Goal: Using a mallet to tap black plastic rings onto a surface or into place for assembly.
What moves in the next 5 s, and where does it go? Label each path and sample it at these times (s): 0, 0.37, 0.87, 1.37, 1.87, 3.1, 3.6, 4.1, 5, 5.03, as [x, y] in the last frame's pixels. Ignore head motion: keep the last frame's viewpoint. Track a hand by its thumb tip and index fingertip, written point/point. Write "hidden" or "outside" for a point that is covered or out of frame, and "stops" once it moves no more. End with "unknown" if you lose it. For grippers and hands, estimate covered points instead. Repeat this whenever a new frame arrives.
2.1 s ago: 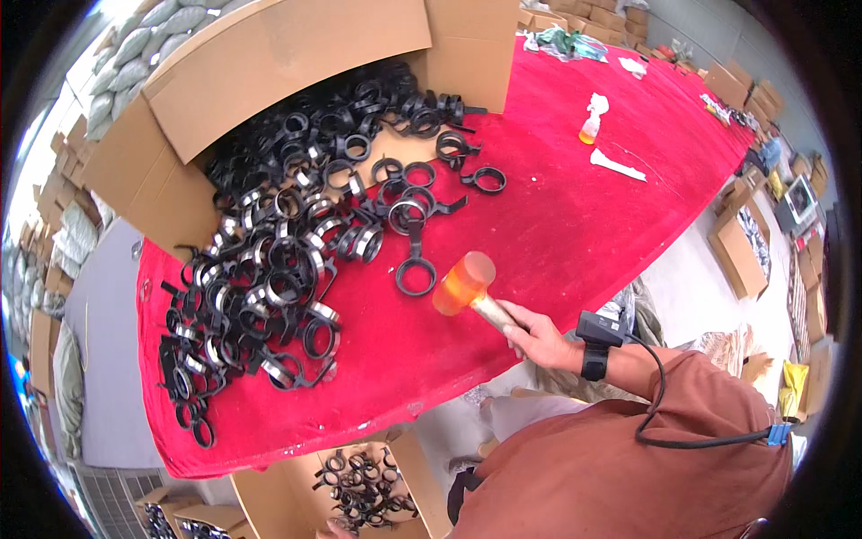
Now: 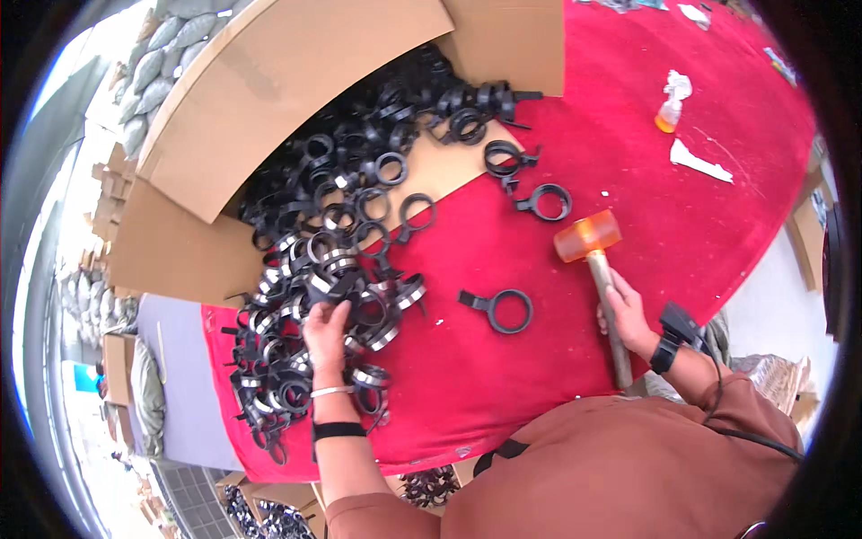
orange-headed mallet with wooden handle: [598, 267] [579, 326] [531, 278] [457, 200] [492, 246] [489, 467] [420, 467] [448, 437] [433, 475] [438, 484]
black plastic ring with metal band: [327, 287] [257, 315] [426, 392] [456, 401] [432, 416] [440, 435] stops
black plastic ring with metal band: hidden hidden [414, 306] [414, 306] [429, 332] [524, 386] stops
plain black plastic ring with tab: [506, 311] [506, 311] [461, 258] [456, 270] stops
left hand: [344, 305]/[338, 301] [245, 335]/[252, 318] [412, 412]/[419, 399] [444, 419]/[457, 409] [428, 434]/[435, 422] [435, 450]/[454, 449] [437, 452]/[453, 451] [439, 448]/[453, 447] [440, 454]/[455, 455] [440, 454]/[455, 455]
right hand: [609, 289]/[605, 267] [601, 345]/[587, 322] [546, 293]/[534, 277] [454, 201]/[450, 206] [512, 275]/[501, 247] [513, 478]/[494, 458] [448, 472]/[425, 454] [475, 448]/[456, 425] [462, 488]/[435, 469] [465, 493]/[436, 475]

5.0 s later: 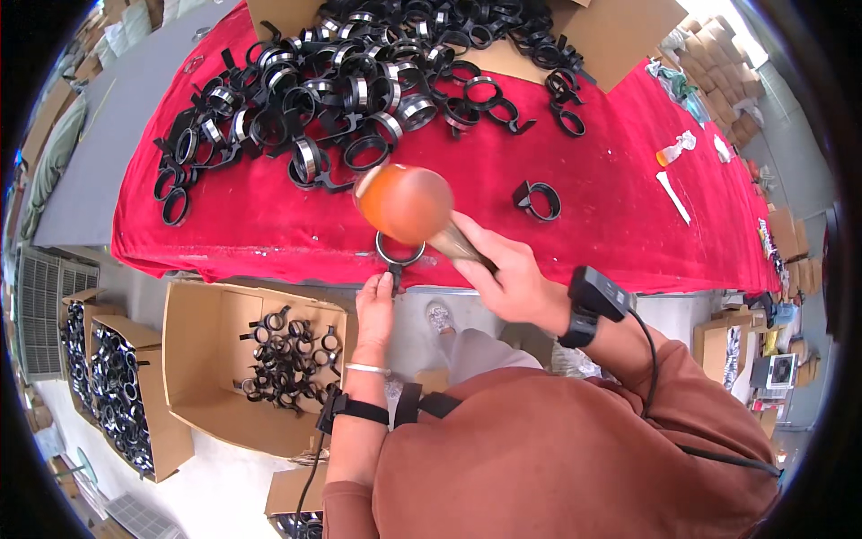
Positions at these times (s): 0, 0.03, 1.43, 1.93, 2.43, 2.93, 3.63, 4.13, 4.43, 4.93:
orange-headed mallet with wooden handle: [439, 230] [444, 242] [473, 229] [475, 290] [476, 206] [403, 179] [470, 218] [467, 273] [472, 264] [461, 260]
left hand: [385, 274]/[397, 286] [385, 275]/[397, 286] [388, 274]/[400, 287] [390, 271]/[400, 285] [394, 257]/[401, 279] [386, 262]/[392, 279] [385, 263]/[391, 280] [391, 255]/[398, 273] [393, 257]/[399, 275] [409, 276]/[409, 278]
right hand: [461, 269]/[454, 215] [466, 274]/[459, 218] [488, 267]/[486, 227] [491, 315]/[488, 297] [489, 248]/[485, 203] [425, 214]/[415, 173] [481, 249]/[473, 215] [476, 298]/[477, 257] [484, 291]/[484, 252] [476, 286]/[476, 242]

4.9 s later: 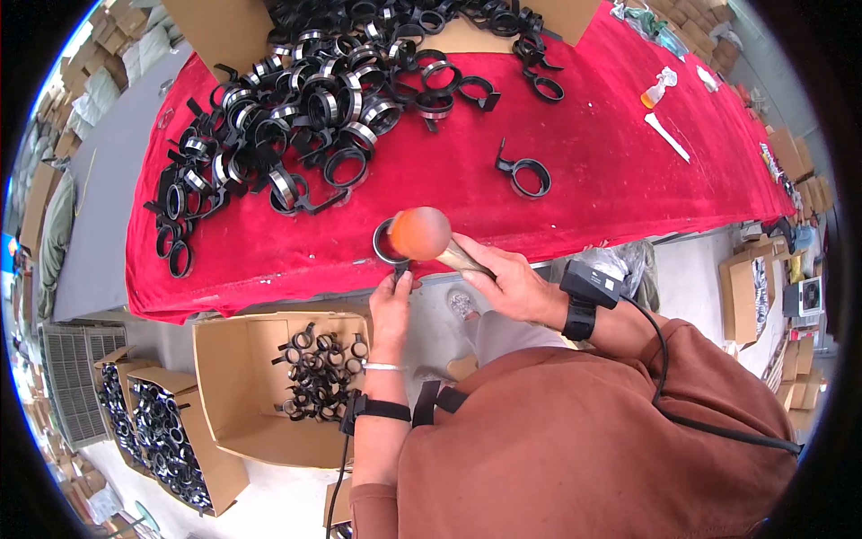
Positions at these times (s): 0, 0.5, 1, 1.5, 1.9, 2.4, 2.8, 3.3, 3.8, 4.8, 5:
orange-headed mallet with wooden handle: [448, 251] [387, 310] [441, 282] [555, 291] [567, 313] [533, 263] [482, 242] [446, 269] [354, 226] [415, 168] [446, 217]
black plastic ring with metal band: [529, 178] [529, 178] [529, 178] [529, 178] [518, 161] [374, 253] [371, 254] [377, 250] [386, 254] [378, 255] [378, 250]
left hand: [409, 274]/[410, 276] [421, 279]/[413, 284] [400, 292]/[404, 291] [333, 348]/[322, 338] [493, 181]/[492, 158] [383, 288]/[392, 285] [362, 273]/[374, 279] [372, 274]/[383, 280] [374, 268]/[383, 272] [371, 272]/[378, 280] [367, 267]/[376, 277]
right hand: [469, 273]/[460, 229] [429, 324]/[395, 299] [471, 304]/[449, 263] [565, 314]/[559, 284] [575, 333]/[572, 320] [544, 290]/[539, 269] [501, 270]/[498, 235] [479, 290]/[460, 252] [400, 239]/[377, 209] [451, 190]/[421, 158] [476, 225]/[451, 200]

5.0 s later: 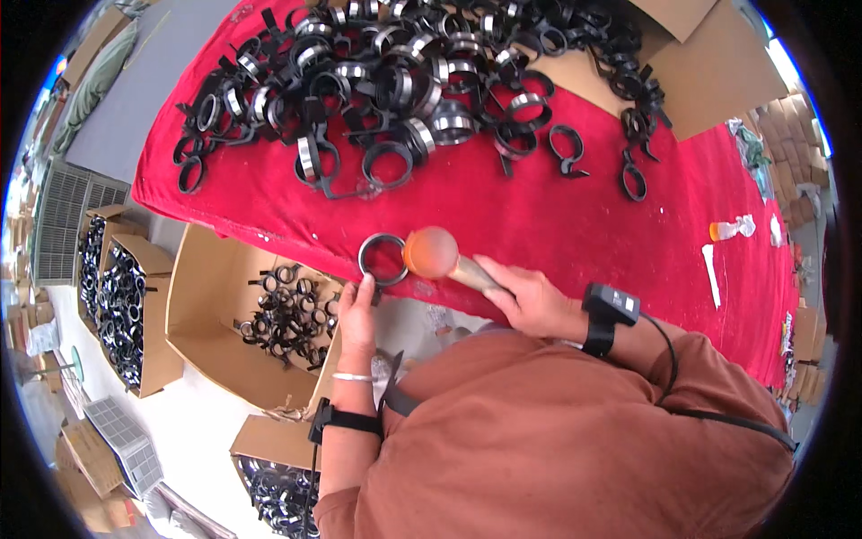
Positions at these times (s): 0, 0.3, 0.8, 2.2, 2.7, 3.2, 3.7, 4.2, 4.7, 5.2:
orange-headed mallet with wooden handle: [463, 268] [466, 266] [440, 302] [385, 257] [456, 228] [455, 233] stops
black plastic ring with metal band: [387, 164] [387, 164] [387, 164] [387, 164] [387, 164] [387, 164] [387, 164] [384, 135] [363, 267] [368, 236]
left hand: [366, 272]/[371, 283] [366, 290]/[371, 289] [374, 291]/[382, 294] [377, 292]/[382, 295] [374, 298]/[379, 298] [365, 302]/[371, 304] [314, 282]/[306, 258] [383, 157]/[380, 151] [355, 252]/[356, 248] [370, 272]/[336, 269]
right hand: [488, 291]/[478, 254] [491, 291]/[482, 254] [482, 318]/[452, 291] [409, 269]/[390, 242] [479, 244]/[465, 224] [480, 252]/[470, 226] [478, 258]/[470, 237] [475, 261]/[468, 242] [481, 253]/[470, 233] [475, 259]/[469, 240]

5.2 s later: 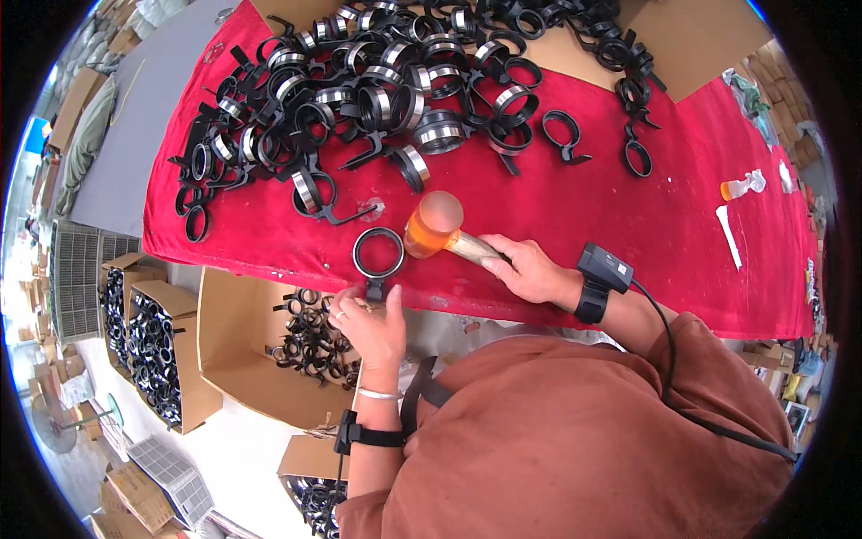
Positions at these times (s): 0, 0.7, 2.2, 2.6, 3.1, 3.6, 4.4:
orange-headed mallet with wooden handle: [461, 243] [470, 289] [383, 256] [392, 258] [433, 249] [451, 263] [460, 318]
black plastic ring with metal band: [379, 255] [390, 265] [394, 274] [396, 274] [388, 270] [388, 268] [390, 262]
left hand: [386, 290]/[352, 292] [393, 306]/[380, 304] [372, 286]/[387, 298] [375, 283]/[387, 293] [369, 281]/[376, 286] stops
right hand: [486, 263]/[478, 245] [480, 334]/[484, 282] [412, 294]/[408, 247] [421, 289]/[415, 246] [453, 290]/[460, 242] [461, 301]/[469, 254] [464, 351]/[476, 313]

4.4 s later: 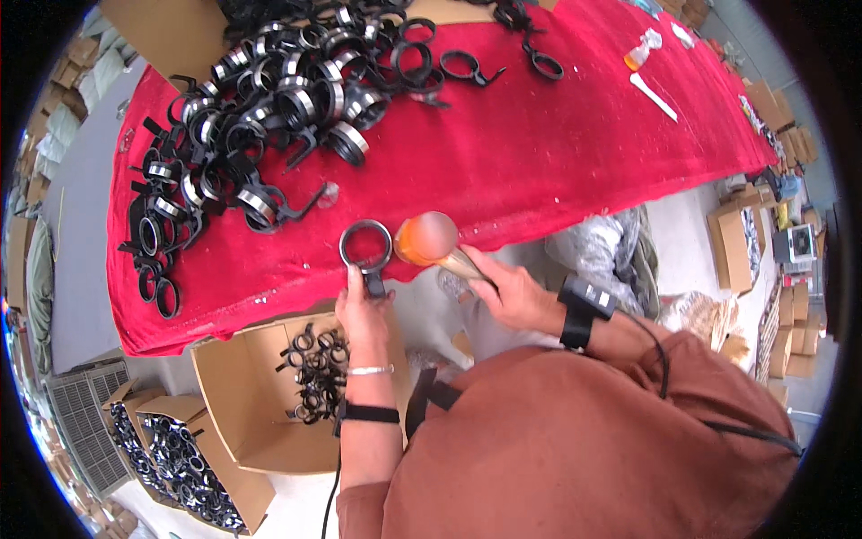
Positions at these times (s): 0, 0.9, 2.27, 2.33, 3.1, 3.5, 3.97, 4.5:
orange-headed mallet with wooden handle: [454, 259] [356, 259] [367, 227] [363, 205] [465, 211] [476, 209] [475, 208] [439, 234]
black plastic ring with metal band: [365, 247] [375, 248] [373, 252] [372, 250] [363, 279] hidden hidden hidden
black plastic ring with metal band: [259, 206] [259, 206] [259, 206] [259, 206] [259, 206] [259, 206] [288, 172] [351, 258]
left hand: [351, 266]/[361, 274] [372, 280]/[382, 291] [372, 281]/[380, 290] [372, 281]/[380, 290] [363, 314]/[371, 319] [314, 281]/[324, 286] [306, 217]/[302, 233] [352, 291]/[362, 301]
right hand: [474, 289]/[467, 247] [416, 271]/[377, 241] [425, 259]/[388, 220] [418, 249]/[387, 205] [493, 244]/[482, 208] [502, 238]/[490, 208] [499, 239]/[487, 210] [476, 277]/[462, 227]

